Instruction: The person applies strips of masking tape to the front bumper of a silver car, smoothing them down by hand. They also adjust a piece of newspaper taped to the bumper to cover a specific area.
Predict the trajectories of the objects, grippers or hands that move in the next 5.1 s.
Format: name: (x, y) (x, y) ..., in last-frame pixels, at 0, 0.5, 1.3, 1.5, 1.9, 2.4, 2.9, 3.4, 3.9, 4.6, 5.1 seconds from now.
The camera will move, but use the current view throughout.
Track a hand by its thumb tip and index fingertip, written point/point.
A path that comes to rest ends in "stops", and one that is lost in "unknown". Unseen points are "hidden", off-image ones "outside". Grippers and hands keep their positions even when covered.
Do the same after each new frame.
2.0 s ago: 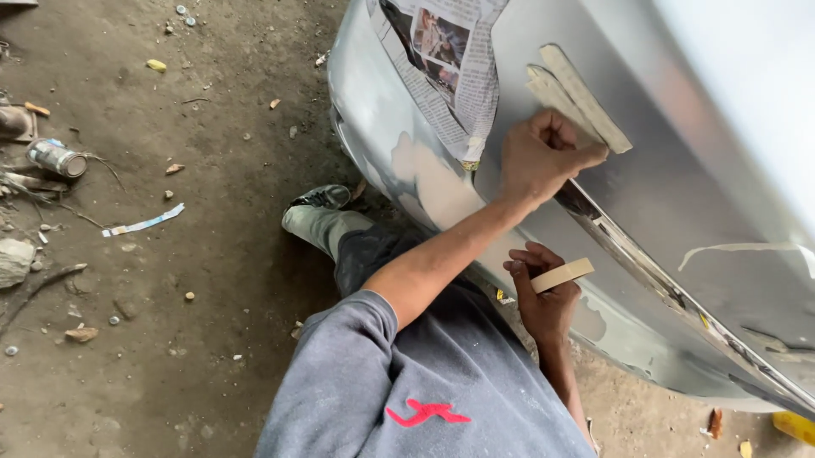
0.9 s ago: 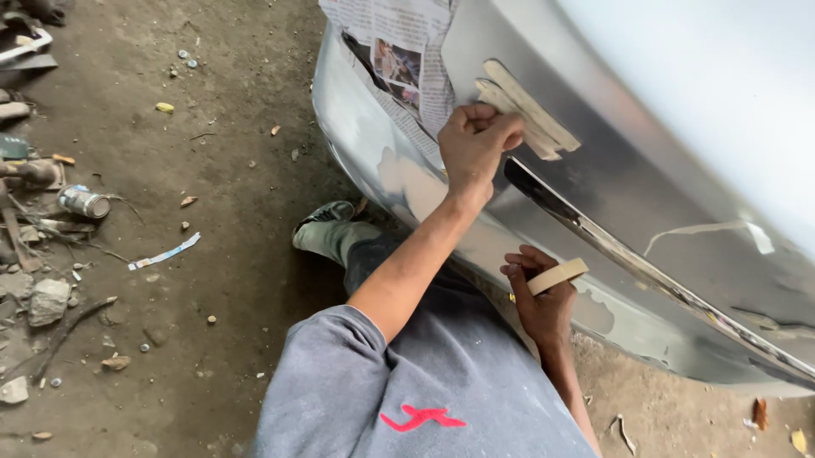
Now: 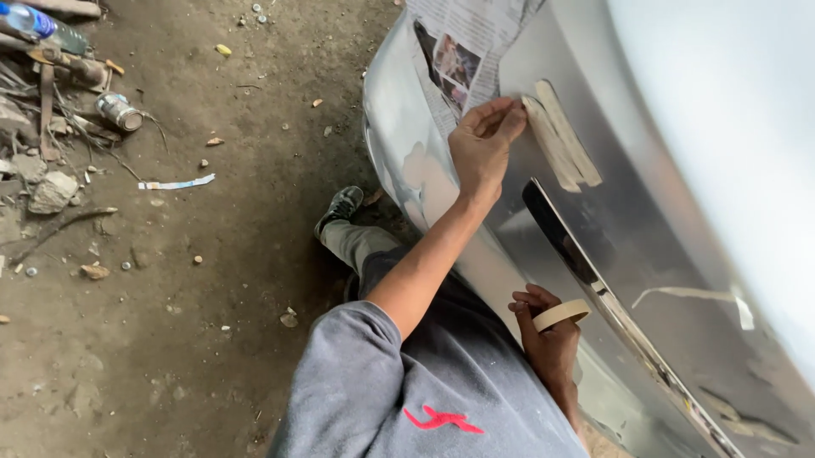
roll of beige masking tape: (560, 316) (533, 285) (515, 283) (518, 280) (524, 273) (518, 287) (515, 290) (518, 290) (514, 287) (506, 283) (501, 291)
left hand: (515, 116)/(509, 102) (522, 155)/(529, 119) (530, 118)/(527, 103) (530, 117)/(525, 101) (532, 120)/(527, 104) (528, 116)/(521, 100) (535, 134)/(526, 123) (538, 136)/(526, 125) (546, 152)/(539, 147) (550, 161)/(551, 171) (546, 151)/(542, 155)
right hand: (523, 306)/(530, 289) (498, 282)/(504, 265) (479, 278)/(485, 262) (481, 276)/(488, 261) (488, 266)/(496, 252) (482, 279)/(489, 266) (479, 282)/(488, 268) (482, 283)/(490, 269) (478, 283)/(486, 267) (470, 281)/(478, 265) (467, 288)/(473, 273)

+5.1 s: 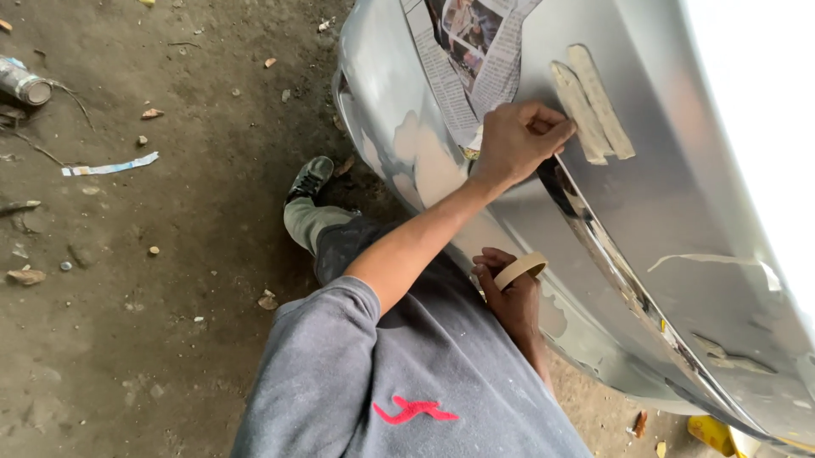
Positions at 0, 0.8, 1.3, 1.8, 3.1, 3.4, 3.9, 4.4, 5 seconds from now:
roll of beige masking tape: (520, 270) (521, 274) (523, 274) (525, 279) (527, 282) (522, 282) (532, 284) (533, 284) (542, 285)
left hand: (570, 124)/(562, 128) (553, 81)/(546, 75) (549, 81)/(541, 65) (583, 145)/(565, 134) (574, 137)/(558, 122) (584, 146)/(562, 131) (587, 149)/(570, 133) (599, 150)/(576, 136) (579, 135)/(564, 121)
right hand: (484, 269)/(488, 253) (483, 269)/(490, 254) (487, 268)/(494, 254) (490, 274)/(496, 258) (492, 280)/(497, 263) (487, 278)/(492, 261) (498, 278)/(504, 263) (501, 278)/(506, 262) (511, 275)/(516, 261)

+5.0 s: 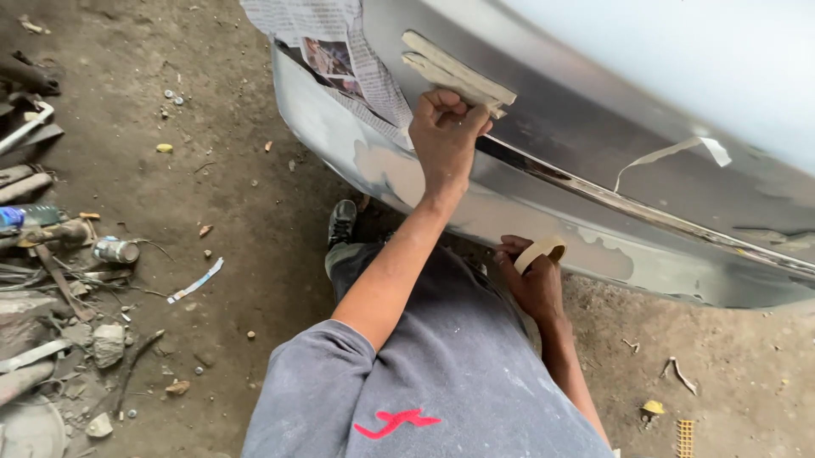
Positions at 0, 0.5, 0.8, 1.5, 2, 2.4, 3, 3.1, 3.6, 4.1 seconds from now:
roll of beige masking tape: (540, 253) (536, 257) (541, 261) (541, 267) (550, 265) (558, 255) (550, 250) (548, 249) (545, 254) (554, 251)
left hand: (483, 109)/(461, 105) (489, 108)/(479, 120) (494, 112)/(476, 117) (489, 117)/(487, 114) (486, 119)/(482, 120) (486, 116)/(487, 115) (489, 113)/(467, 110) (484, 109)/(455, 112) (482, 95)/(479, 97) (495, 76)/(506, 83)
right hand: (504, 255)/(506, 240) (500, 257)/(503, 242) (505, 261)/(509, 244) (503, 268)/(507, 253) (514, 264)/(516, 249) (520, 253)/(524, 240) (513, 251)/(515, 236) (513, 252)/(515, 237) (508, 254)/(511, 240) (514, 251)/(518, 237)

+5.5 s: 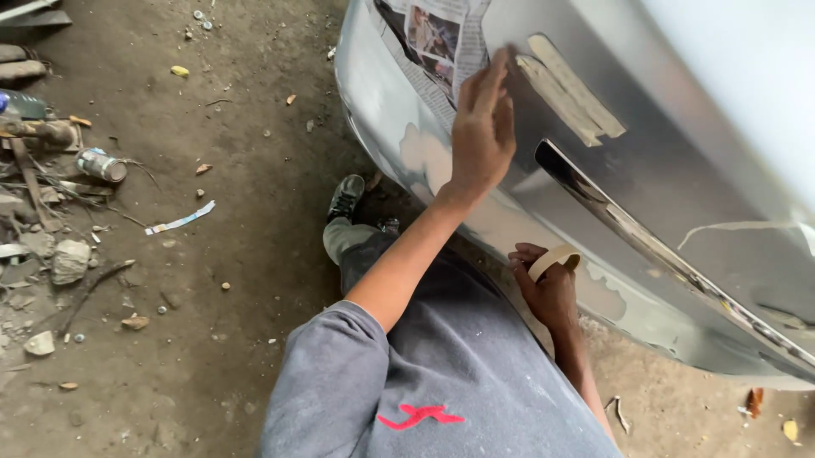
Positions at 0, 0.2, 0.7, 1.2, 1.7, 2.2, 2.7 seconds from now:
roll of beige masking tape: (553, 263) (548, 260) (543, 252) (561, 272) (576, 303) (498, 393) outside
left hand: (510, 99)/(504, 60) (514, 105)/(527, 60) (519, 121)/(524, 63) (552, 122)/(564, 99) (581, 319)/(553, 280) (499, 411)/(496, 376) outside
right hand: (517, 263)/(522, 246) (513, 260)/(516, 245) (509, 255)/(511, 246) (527, 273)/(528, 258) (551, 319)/(549, 307) (483, 416)/(480, 406) (394, 442)/(383, 418)

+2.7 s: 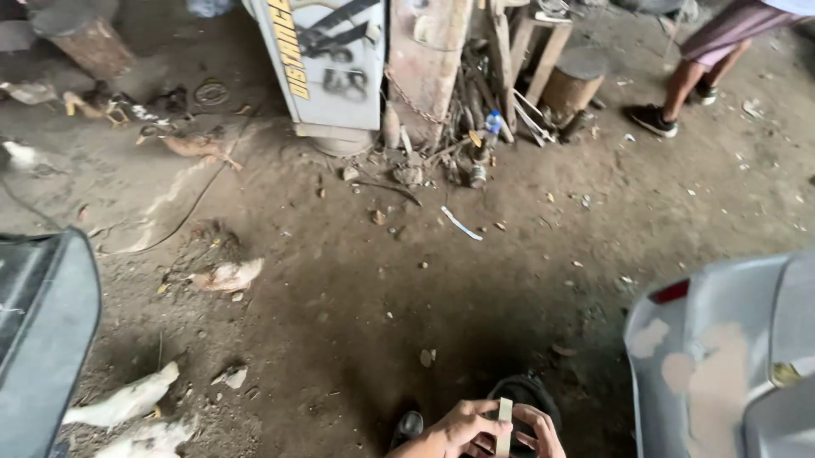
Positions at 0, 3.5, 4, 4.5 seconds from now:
roll of beige masking tape: (504, 427) hidden hidden (380, 185)
right hand: (528, 423)/(521, 409) outside outside outside

